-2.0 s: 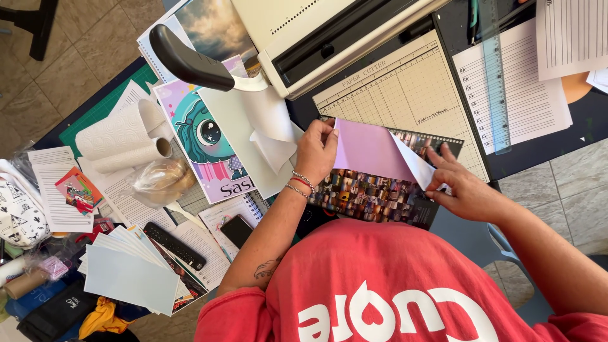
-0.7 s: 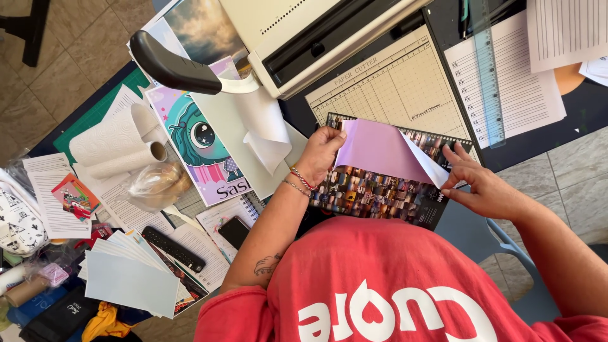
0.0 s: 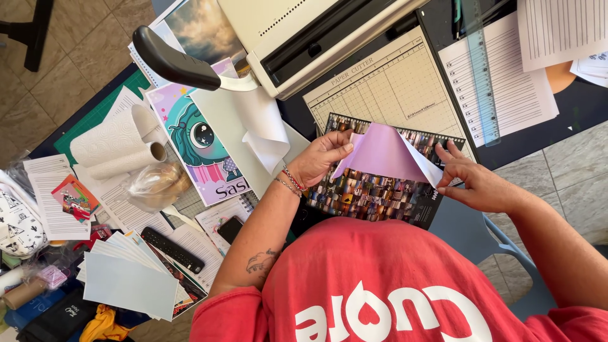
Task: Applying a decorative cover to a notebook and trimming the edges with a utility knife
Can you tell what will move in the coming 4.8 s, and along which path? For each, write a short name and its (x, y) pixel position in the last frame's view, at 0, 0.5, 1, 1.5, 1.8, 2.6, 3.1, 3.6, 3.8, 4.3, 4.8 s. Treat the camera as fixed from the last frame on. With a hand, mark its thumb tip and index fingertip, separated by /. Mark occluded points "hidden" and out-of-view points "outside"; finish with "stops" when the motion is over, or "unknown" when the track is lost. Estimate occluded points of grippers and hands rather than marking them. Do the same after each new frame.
purple adhesive paper strip: (388, 154) (396, 155) (394, 152) (393, 152) (392, 150) (393, 153) (402, 153) (399, 149) (411, 156) (414, 150) (414, 149)
photo-collage notebook cover: (384, 177) (385, 174) (388, 174) (389, 175) (388, 175) (387, 182) (390, 179) (389, 174) (388, 173) (391, 170) (393, 169)
left hand: (352, 149)/(347, 149) (365, 162)/(362, 161) (356, 185)/(346, 136) (355, 164)/(351, 163) (355, 165)/(350, 147) (381, 177)/(373, 161) (375, 171)/(370, 165) (371, 168)/(364, 157) (375, 172)/(369, 162) (381, 185)/(369, 156) (394, 190)/(370, 141)
right hand: (441, 192)/(445, 194) (444, 194)/(448, 196) (448, 192)/(451, 194) (447, 193)/(450, 195) (444, 193)/(447, 193) (440, 199)/(439, 192) (454, 191)/(453, 186) (449, 190)/(449, 185) (452, 187)/(451, 182) (465, 169)/(472, 163) (466, 169)/(468, 158)

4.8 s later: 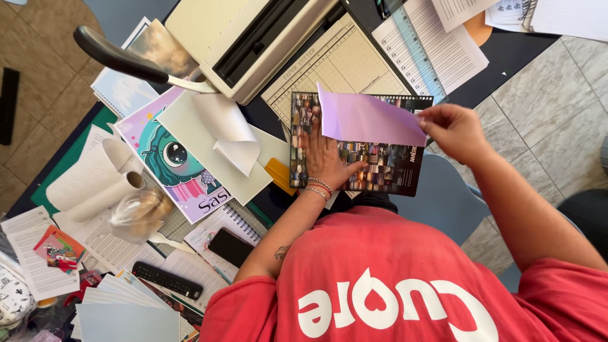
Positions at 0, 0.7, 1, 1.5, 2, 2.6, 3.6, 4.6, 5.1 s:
purple adhesive paper strip: (371, 121) (366, 119) (366, 119) (367, 120) (367, 119) (368, 118) (365, 118) (362, 110) (359, 107)
photo-collage notebook cover: (358, 144) (355, 143) (355, 144) (355, 145) (354, 144) (342, 140) (340, 138) (346, 133) (343, 133)
left hand: (364, 164)/(330, 123) (364, 167)/(330, 123) (363, 167)/(331, 124) (363, 166)/(332, 123) (365, 167)/(334, 133) (347, 166)/(326, 119) (381, 171)/(329, 128) stops
right hand: (420, 126)/(418, 115) (409, 127)/(409, 121) (404, 122)/(405, 115) (405, 114)/(407, 105) (409, 108)/(416, 101) (420, 121)/(428, 113) (408, 153)/(419, 151) (388, 111)/(388, 108) (373, 102)/(373, 99)

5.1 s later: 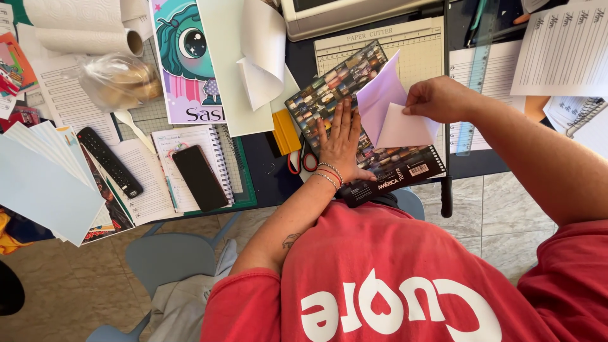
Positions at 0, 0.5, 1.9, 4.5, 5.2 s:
purple adhesive paper strip: (393, 109) (392, 106) (391, 81) outside (332, 251)
left hand: (374, 180)/(357, 111) (375, 181)/(356, 110) (374, 180)/(352, 111) (377, 143)/(357, 106) (310, 167)/(315, 160)
right hand: (409, 112)/(410, 109) (400, 97)/(404, 94) (417, 44)/(418, 42) outside outside/(341, 334)

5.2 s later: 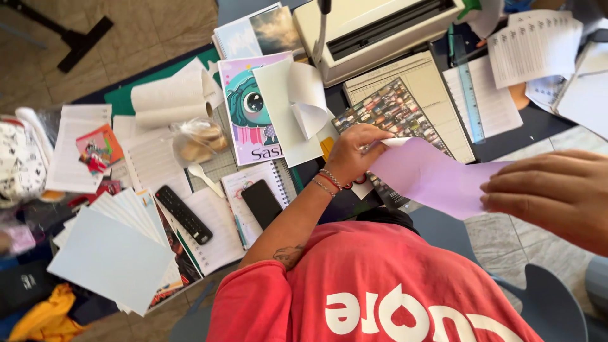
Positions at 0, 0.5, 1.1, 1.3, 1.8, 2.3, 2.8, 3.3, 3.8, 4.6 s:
purple adhesive paper strip: (437, 178) (440, 177) (429, 170) (419, 163) (413, 140) (421, 127) (425, 124) (427, 122) stops
left hand: (387, 144)/(391, 135) (369, 111)/(369, 122) (382, 103)/(375, 117) (376, 101)/(370, 113) (389, 85)/(386, 85) (401, 69)/(399, 71) (403, 67)/(399, 73) (405, 66)/(403, 68) (403, 67)/(400, 70) (400, 68)/(399, 69)
right hand: (512, 215)/(482, 201) (510, 240)/(523, 210) (481, 221)/(487, 209) (466, 210)/(472, 201) (443, 183)/(450, 180) (448, 171)/(455, 170) (456, 167)/(460, 166) (457, 167)/(461, 166) (458, 162)/(463, 161) (457, 160)/(461, 158)

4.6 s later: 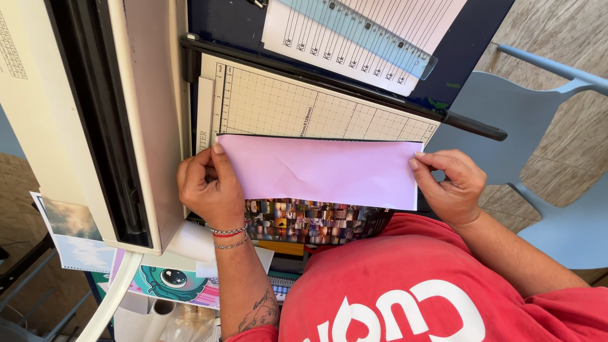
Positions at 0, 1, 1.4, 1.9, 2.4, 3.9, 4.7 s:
left hand: (217, 147)/(217, 151) (215, 149)/(218, 152) (212, 151)/(214, 150) (211, 150)/(215, 153) (211, 151)/(212, 151) (213, 147)/(209, 149) (209, 144)/(211, 139)

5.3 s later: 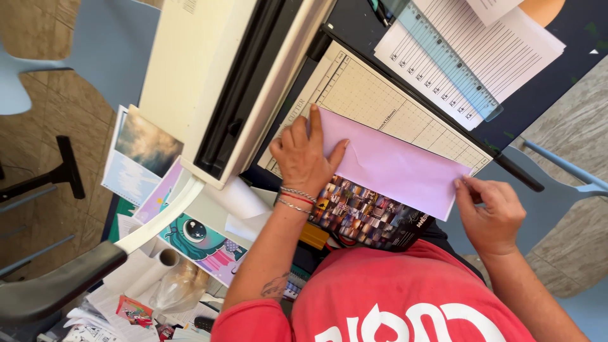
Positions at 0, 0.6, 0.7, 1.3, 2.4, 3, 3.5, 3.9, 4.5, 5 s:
purple adhesive paper strip: (391, 163) (403, 172) (405, 174) (388, 168) (379, 164) (367, 165) (373, 181) (375, 169) (370, 173) (381, 184)
photo-collage notebook cover: (376, 187) (376, 187) (376, 187) (376, 187) (363, 186) (356, 186) (356, 198) (360, 190) (361, 191) (367, 193)
left hand: (347, 139)/(313, 107) (324, 140)/(315, 113) (323, 135)/(314, 107) (326, 135)/(313, 110) (374, 182)/(336, 136) (373, 180)/(336, 135) (372, 206)/(326, 141) (363, 208)/(324, 138) (364, 207)/(333, 168) (344, 292)/(347, 282)
right hand: (462, 179)/(466, 181) (306, 164)/(320, 114) (316, 168)/(330, 117) (434, 203)/(453, 168) (369, 135)/(376, 128) (366, 162)/(378, 158) (341, 180)/(334, 139) (364, 214)/(343, 186) (362, 212)/(340, 192) (343, 241)/(332, 237)

